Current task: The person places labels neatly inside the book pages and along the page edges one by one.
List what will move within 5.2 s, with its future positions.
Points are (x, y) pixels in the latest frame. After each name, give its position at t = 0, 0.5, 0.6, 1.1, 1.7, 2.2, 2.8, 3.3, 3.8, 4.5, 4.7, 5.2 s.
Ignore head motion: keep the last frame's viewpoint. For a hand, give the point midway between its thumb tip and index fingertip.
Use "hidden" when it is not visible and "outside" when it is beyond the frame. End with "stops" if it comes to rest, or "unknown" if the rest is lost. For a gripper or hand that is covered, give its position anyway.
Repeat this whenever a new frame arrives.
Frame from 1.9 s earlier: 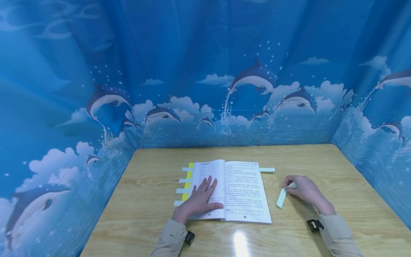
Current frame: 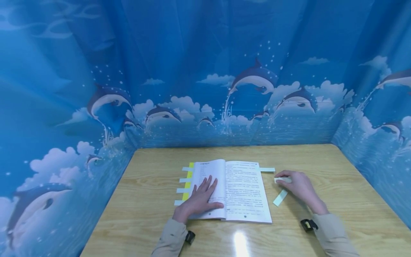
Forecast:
pale green sticky label pad: (280, 197) (280, 197) (280, 197) (280, 197) (280, 197) (280, 197) (280, 197) (280, 197) (279, 198) (285, 187) stops
pale green sticky label: (283, 179) (267, 177) (266, 177) (264, 178) (263, 179) (263, 180) (270, 180) stops
right hand: (275, 179) (261, 177) (260, 177) (258, 179) (260, 179) (263, 181) (281, 179) (284, 188) (278, 197) (284, 190) (284, 191) (288, 187)

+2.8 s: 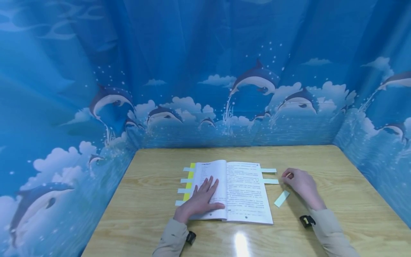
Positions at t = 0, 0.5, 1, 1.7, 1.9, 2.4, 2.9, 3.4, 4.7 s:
pale green sticky label pad: (282, 198) (282, 198) (280, 198) (287, 188) (286, 189) (286, 190) (286, 189) (286, 190) (290, 198)
right hand: (282, 180) (285, 189) (280, 198) (285, 191) (286, 192) (289, 188) (290, 183) (293, 183) (290, 189)

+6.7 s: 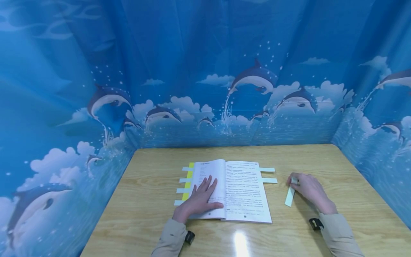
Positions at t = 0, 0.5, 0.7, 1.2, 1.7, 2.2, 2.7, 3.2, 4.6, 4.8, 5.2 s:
pale green sticky label: (294, 181) (295, 177) (294, 177) (293, 177) (291, 178) (288, 178) (281, 179) (275, 181) (268, 187) (269, 187) (266, 191)
right hand: (289, 185) (288, 181) (288, 181) (286, 182) (284, 180) (282, 179) (273, 180) (267, 182) (263, 186) (263, 188) (264, 190)

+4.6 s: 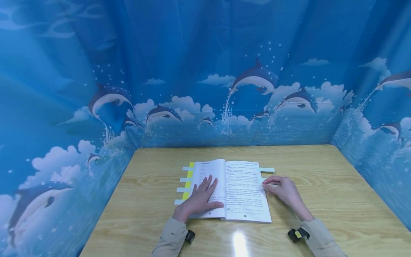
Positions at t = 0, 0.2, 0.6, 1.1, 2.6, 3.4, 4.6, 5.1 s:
right hand: (263, 186) (263, 187) (264, 190) (264, 193) (286, 187) (290, 195) (291, 188) (292, 188)

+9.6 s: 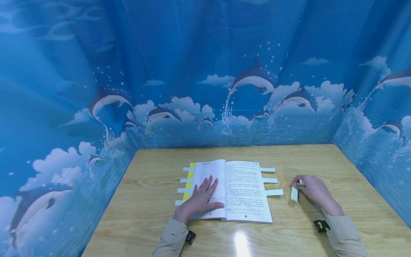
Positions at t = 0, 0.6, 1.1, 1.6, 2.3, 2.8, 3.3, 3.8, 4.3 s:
pale green sticky label: (301, 183) (301, 181) (301, 181) (300, 178) (294, 179) (278, 194) (269, 205) stops
right hand: (293, 186) (293, 185) (294, 184) (290, 179) (286, 177) (271, 195) (265, 205) stops

